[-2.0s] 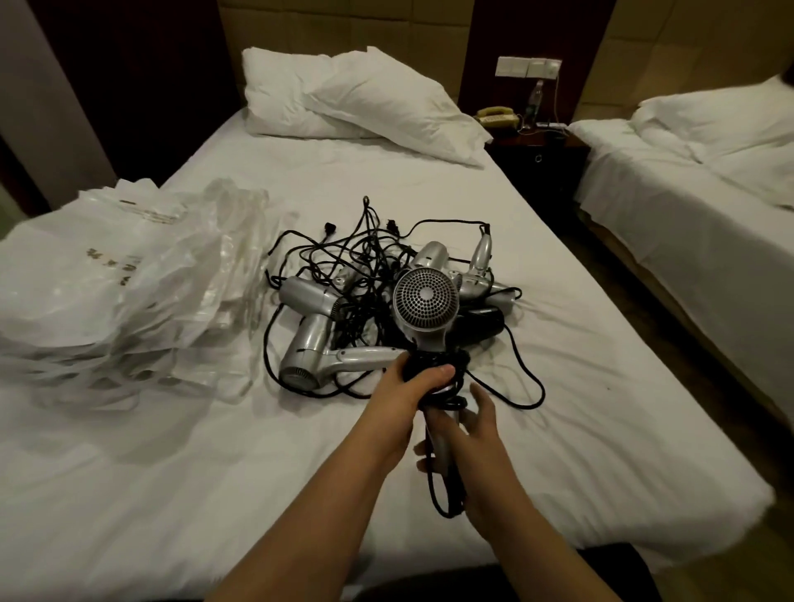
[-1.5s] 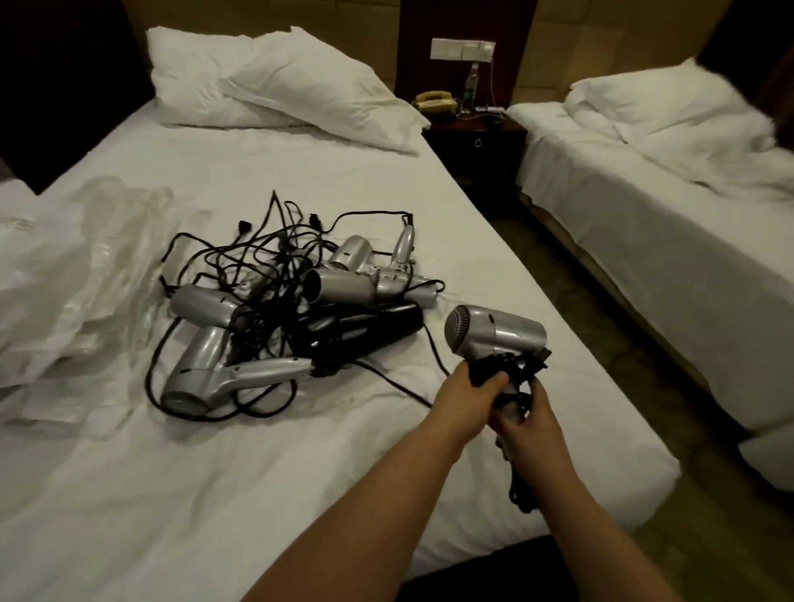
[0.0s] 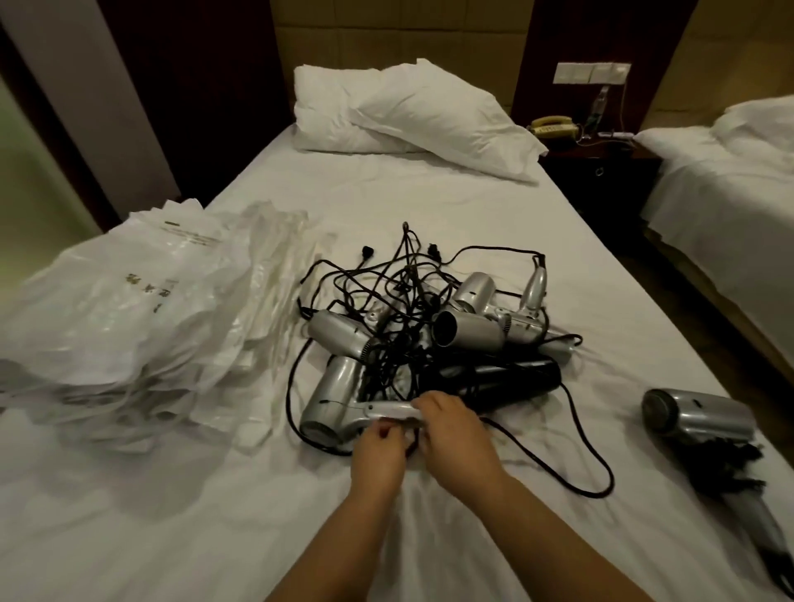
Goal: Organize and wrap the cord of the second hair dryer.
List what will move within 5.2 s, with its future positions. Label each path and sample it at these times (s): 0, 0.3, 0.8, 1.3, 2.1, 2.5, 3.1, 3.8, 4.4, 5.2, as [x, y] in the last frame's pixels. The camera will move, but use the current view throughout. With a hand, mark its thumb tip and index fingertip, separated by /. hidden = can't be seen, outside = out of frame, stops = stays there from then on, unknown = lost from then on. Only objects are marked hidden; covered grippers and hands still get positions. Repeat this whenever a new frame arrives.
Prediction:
silver hair dryer with black cord: [345, 408] [344, 414] [315, 341] [382, 434] [408, 489] [387, 505] [362, 370] [391, 486] [441, 402] [377, 406]
left hand: [396, 427]/[410, 430] [378, 432]/[380, 443] [335, 378]/[313, 359] [387, 499]/[372, 454] [365, 568]/[369, 528] [328, 563]/[329, 526] [309, 436]/[311, 377] [353, 509]/[345, 446] [365, 522]/[369, 415] [326, 457]/[319, 386]
right hand: [421, 421]/[412, 391] [390, 470]/[399, 445] [366, 538]/[397, 560] [423, 491]/[480, 504] [392, 529]/[398, 437] [418, 469]/[447, 475] [386, 487]/[392, 544] [371, 458]/[390, 467] [408, 468]/[399, 512] [363, 580]/[385, 576]

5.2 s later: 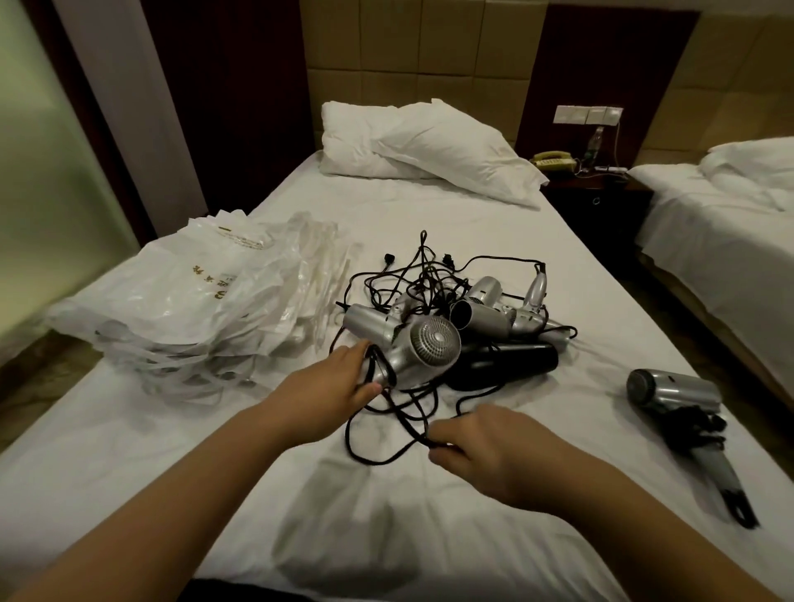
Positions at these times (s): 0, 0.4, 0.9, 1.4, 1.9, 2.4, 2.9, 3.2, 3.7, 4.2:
silver hair dryer with black cord: [416, 355] [449, 413] [468, 386] [428, 341] [414, 376] [465, 448] [416, 315] [354, 271] [447, 314] [426, 367]
left hand: [385, 377]/[376, 333] [421, 423]/[427, 363] [418, 417]/[435, 331] [400, 364]/[393, 342] [381, 391]/[376, 342] [428, 473]/[419, 418] [371, 341]/[383, 303] [322, 301]/[343, 309] [416, 344]/[416, 321] [390, 395]/[385, 340]
right hand: [420, 442]/[432, 449] [413, 346]/[427, 355] [429, 379]/[434, 368] [403, 421]/[397, 449] [427, 398]/[429, 396] [425, 344]/[451, 349] [481, 408]/[457, 399] [553, 444]/[521, 433] [407, 372]/[389, 372] [411, 441]/[414, 447]

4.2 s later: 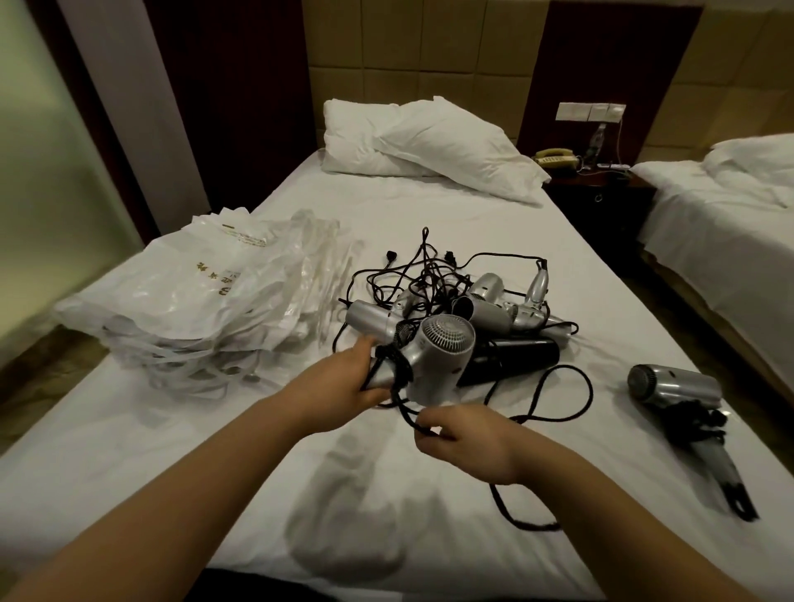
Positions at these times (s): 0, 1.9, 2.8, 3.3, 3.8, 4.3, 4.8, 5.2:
silver hair dryer with black cord: [428, 360] [457, 305] [394, 251] [401, 242] [445, 297] [434, 381] [451, 334] [406, 275]
left hand: [392, 388]/[387, 334] [409, 338]/[414, 300] [369, 299]/[367, 264] [376, 292]/[371, 254] [408, 327]/[405, 278] [400, 376]/[418, 313] [377, 360]/[401, 281] [354, 304]/[360, 267]
right hand: [413, 432]/[417, 439] [425, 379]/[407, 359] [534, 332]/[530, 336] [481, 420]/[487, 432] [410, 390]/[416, 396] [419, 342]/[429, 339] [457, 372]/[445, 376] [458, 367]/[465, 373]

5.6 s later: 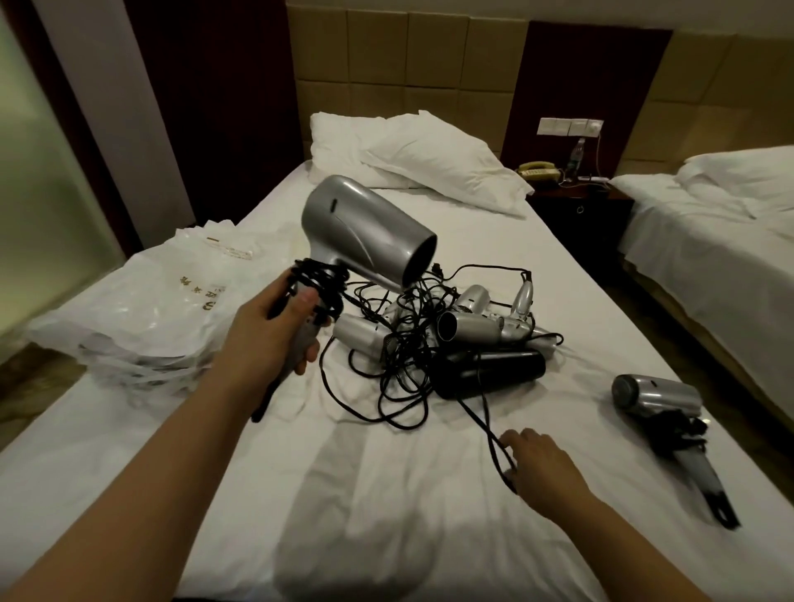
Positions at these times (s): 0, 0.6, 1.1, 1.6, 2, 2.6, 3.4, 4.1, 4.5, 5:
silver hair dryer with black cord: [351, 246] [428, 258] [431, 402] [463, 466] [494, 420] [372, 240] [442, 416] [421, 470] [416, 317] [430, 218]
left hand: [312, 286]/[323, 268] [378, 295]/[383, 284] [401, 380]/[393, 345] [420, 463]/[411, 418] [419, 438]/[413, 358] [334, 275]/[351, 294] [420, 410]/[404, 358] [385, 460]/[407, 381] [336, 325]/[352, 284] [354, 238]/[386, 290]
right hand: [506, 461]/[496, 437] [404, 373]/[388, 384] [416, 379]/[429, 386] [390, 370]/[417, 366] [409, 354]/[429, 368] [407, 403]/[399, 401] [442, 336]/[430, 336] [475, 319]/[503, 345] [478, 371]/[495, 388] [463, 337]/[446, 340]

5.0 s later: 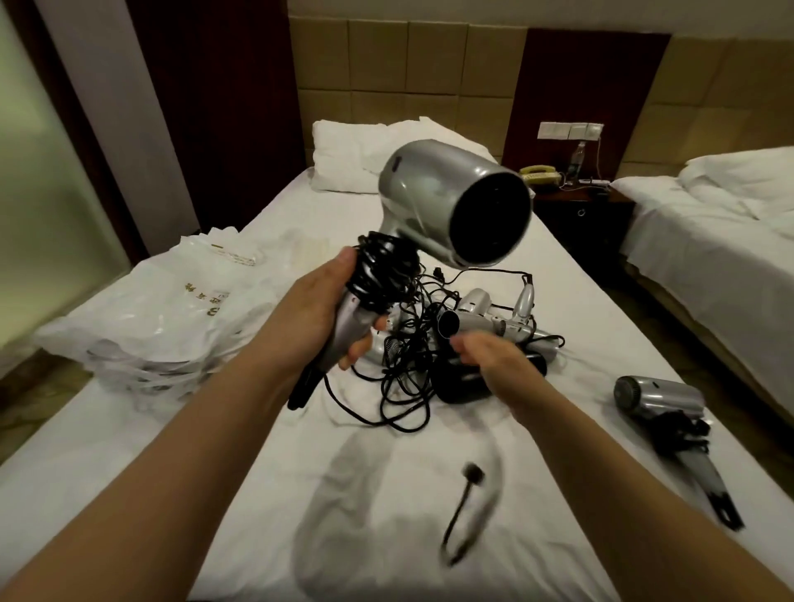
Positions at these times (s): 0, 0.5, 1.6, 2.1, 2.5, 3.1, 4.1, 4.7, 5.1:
silver hair dryer with black cord: [428, 223] [441, 205] [433, 394] [496, 457] [461, 346] [379, 339] [464, 355] [421, 372] [427, 412]
left hand: [354, 243]/[385, 294] [363, 229]/[403, 304] [380, 369]/[414, 320] [389, 467]/[430, 387] [384, 410]/[391, 318] [343, 367]/[325, 320] [384, 426]/[405, 359] [386, 421]/[374, 377] [393, 457]/[384, 411]
right hand: [463, 340]/[446, 343] [368, 328]/[367, 320] [435, 363]/[457, 357] [426, 354]/[440, 368] [385, 404]/[367, 441] [384, 444]/[409, 449] [421, 410]/[439, 445] [425, 450]/[407, 429] [416, 448]/[403, 459]

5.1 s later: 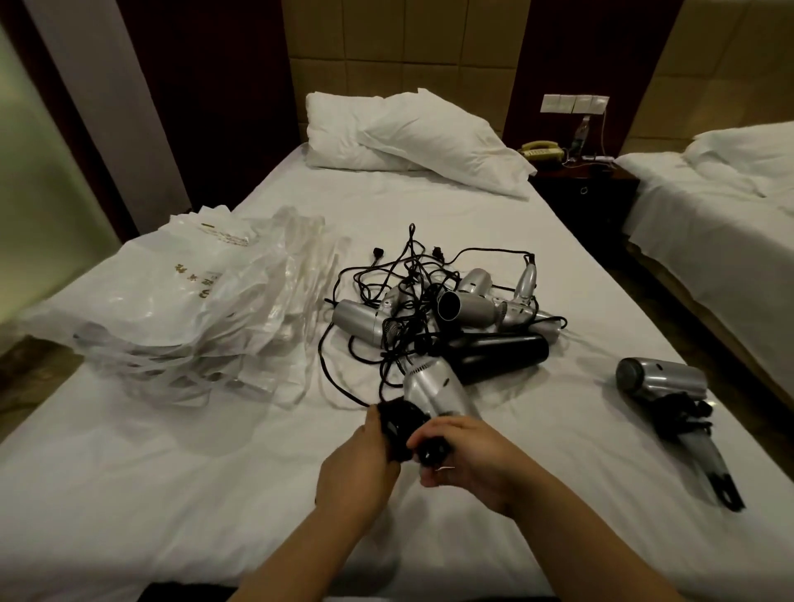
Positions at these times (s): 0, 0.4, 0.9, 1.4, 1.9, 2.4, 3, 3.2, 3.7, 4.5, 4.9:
silver hair dryer with black cord: [428, 397] [479, 506] [479, 471] [456, 436] [441, 442] [446, 443] [435, 403] [423, 400] [401, 416] [381, 433] [381, 428]
left hand: [392, 442]/[383, 395] [411, 522]/[426, 489] [397, 525]/[435, 515] [426, 467]/[419, 462] [418, 486]/[432, 486] [439, 481]/[447, 455] [411, 422]/[417, 413] [395, 435]/[400, 433] [401, 474]/[398, 472] [356, 474]/[366, 476] [352, 474]/[353, 470]
right hand: [416, 435]/[404, 447] [408, 447]/[425, 448] [438, 425]/[421, 413] [468, 473]/[469, 471] [440, 519]/[427, 514] [446, 524]/[435, 516] [466, 441]/[465, 439] [448, 434]/[450, 430] [426, 460]/[422, 437] [379, 475]/[363, 453] [367, 472]/[362, 442]

